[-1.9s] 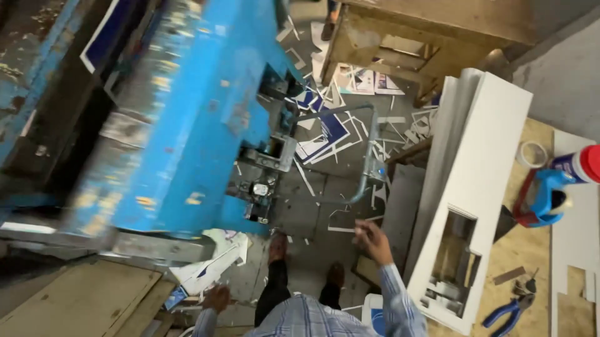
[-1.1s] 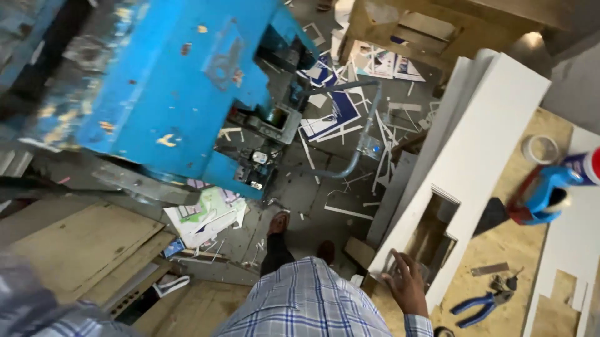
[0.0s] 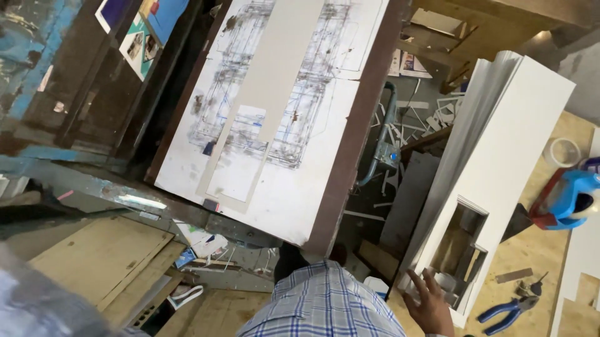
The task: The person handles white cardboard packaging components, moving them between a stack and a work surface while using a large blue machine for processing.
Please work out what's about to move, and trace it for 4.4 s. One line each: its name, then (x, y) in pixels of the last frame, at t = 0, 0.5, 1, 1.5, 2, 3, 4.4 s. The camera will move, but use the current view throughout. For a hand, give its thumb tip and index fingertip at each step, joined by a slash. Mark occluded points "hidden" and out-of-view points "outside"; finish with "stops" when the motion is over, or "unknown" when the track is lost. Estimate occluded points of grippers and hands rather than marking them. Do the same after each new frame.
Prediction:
white die-cut cardboard sheet: (497, 178) (497, 178) (498, 168) (474, 172) (354, 176) (293, 69) (272, 101)
left hand: (80, 173)/(61, 172) (369, 208)/(379, 199) (396, 235)/(404, 232) (285, 224)/(300, 216) (245, 259)/(258, 246) (229, 172)/(215, 172) (380, 265)/(386, 248)
right hand: (403, 292)/(410, 267) (411, 284)/(425, 261) (448, 282)/(461, 267) (396, 251)/(399, 234) (389, 179)/(385, 175) (402, 137)/(412, 133) (430, 271)/(436, 259)

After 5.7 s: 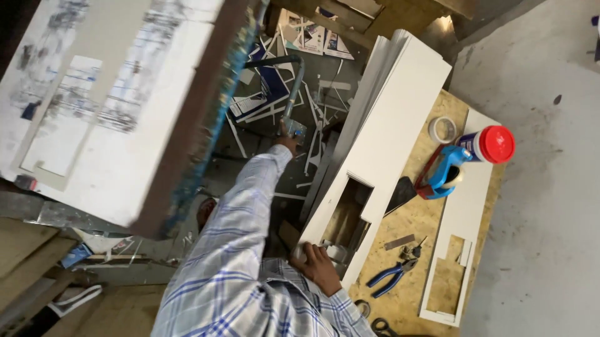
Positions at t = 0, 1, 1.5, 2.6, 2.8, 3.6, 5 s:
white die-cut cardboard sheet: (386, 154) (339, 145) (216, 136) outside hidden hidden hidden
white die-cut cardboard sheet: hidden (368, 161) (368, 161) (368, 161) (368, 161) (336, 156) hidden
left hand: (295, 143)/(293, 118) (192, 228)/(208, 207) (14, 250)/(24, 225) outside outside (227, 242)/(233, 238) outside
right hand: (304, 261)/(292, 256) (331, 198)/(324, 188) (263, 166)/(284, 143) (278, 210)/(283, 198) (258, 280)/(260, 251) (321, 221)/(339, 211) (270, 261)/(274, 236)

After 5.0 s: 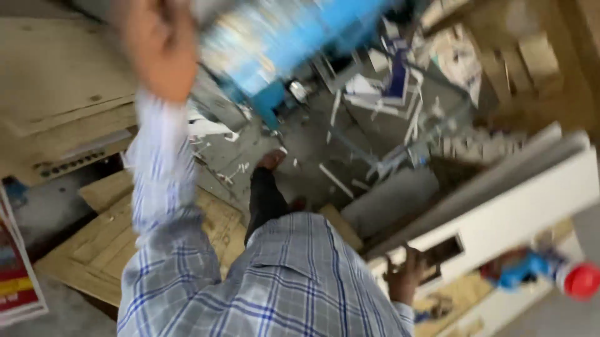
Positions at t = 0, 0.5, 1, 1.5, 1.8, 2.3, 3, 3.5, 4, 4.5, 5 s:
white die-cut cardboard sheet: (502, 225) (502, 225) (509, 207) (471, 54) outside hidden hidden hidden hidden hidden hidden
white die-cut cardboard sheet: hidden hidden hidden (564, 207) (564, 207) (564, 207) (564, 207) (553, 223) (434, 34) (298, 18) (298, 18)
left hand: (173, 37)/(165, 26) (362, 229)/(366, 225) (411, 236)/(417, 232) (289, 90)/(298, 87) (270, 54)/(256, 42) (257, 69)/(258, 53) (393, 285)/(385, 272) (408, 252)/(417, 249) (285, 78)/(286, 73) (212, 8)/outside (343, 187)/(347, 182)
right hand: (388, 258)/(406, 242) (385, 290)/(391, 277) (472, 257)/(487, 253) (499, 76)/(534, 55) (446, 33)/(467, 10) (413, 231)/(436, 230) (413, 257)/(433, 261) (477, 234)/(484, 236) (475, 22)/(483, 15) (436, 193)/(440, 188) (392, 267)/(406, 269)

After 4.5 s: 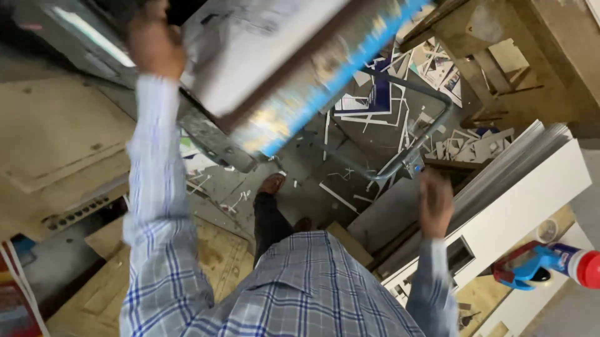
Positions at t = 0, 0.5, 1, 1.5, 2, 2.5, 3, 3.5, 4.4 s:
white die-cut cardboard sheet: (502, 215) (502, 215) (499, 219) (500, 103) outside hidden hidden hidden hidden
white die-cut cardboard sheet: hidden hidden hidden (509, 193) (509, 193) (509, 193) (509, 193) (521, 201) outside
left hand: (174, 32)/(163, 12) (329, 191)/(333, 185) (408, 261)/(412, 253) (317, 167)/(325, 158) (226, 69)/(205, 54) (253, 149)/(263, 141) (384, 254)/(381, 250) (409, 249)/(424, 249) (218, 54)/(208, 43)
right hand: (422, 185)/(425, 179) (392, 264)/(405, 264) (457, 259)/(472, 262) (478, 148)/(504, 134) (413, 73)/(427, 53) (391, 244)/(407, 240) (400, 253)/(412, 253) (500, 235)/(493, 229) (429, 128)/(442, 110)

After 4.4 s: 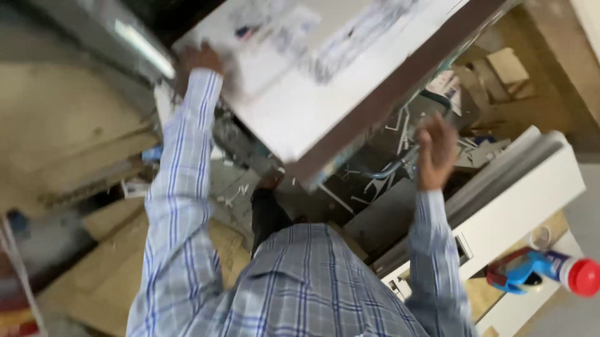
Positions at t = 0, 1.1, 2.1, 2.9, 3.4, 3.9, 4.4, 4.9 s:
white die-cut cardboard sheet: (502, 211) (491, 227) (344, 17) hidden hidden hidden hidden hidden
white die-cut cardboard sheet: hidden hidden (509, 191) (509, 191) (518, 227) (525, 128) (358, 33) hidden
left hand: (227, 62)/(219, 52) (402, 280)/(404, 275) (238, 83)/(225, 71) (366, 207)/(367, 202) (404, 259)/(408, 256) (332, 174)/(346, 161) (252, 99)/(239, 88) (267, 120)/(274, 111)
right hand: (422, 138)/(434, 122) (440, 270)/(447, 273) (405, 65)/(419, 46) (412, 271)/(418, 276) (457, 262)/(471, 264) (489, 164)/(513, 155) (422, 86)/(442, 72) (406, 260)/(433, 263)

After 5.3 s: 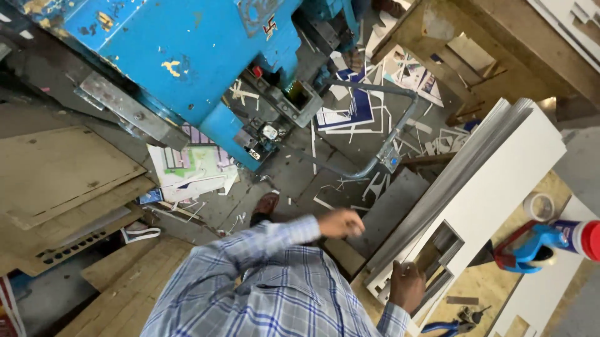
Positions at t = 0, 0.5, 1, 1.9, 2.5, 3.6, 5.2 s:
white die-cut cardboard sheet: (483, 201) (457, 182) (398, 104) hidden hidden outside hidden
white die-cut cardboard sheet: hidden hidden (475, 181) (475, 181) (475, 181) (337, 11) hidden
white die-cut cardboard sheet: hidden hidden hidden hidden hidden (475, 167) (456, 170)
left hand: (358, 234)/(361, 231) (361, 229)/(373, 227) (220, 155)/(236, 135) (112, 5)/outside (371, 254)/(376, 253) (217, 92)/(209, 84) (365, 219)/(374, 214)
right hand: (394, 261)/(403, 268) (442, 240)/(443, 233) (425, 126)/(434, 109) (380, 196)/(398, 190) (407, 236)/(417, 231) (356, 46)/(376, 29) (427, 220)/(440, 219)

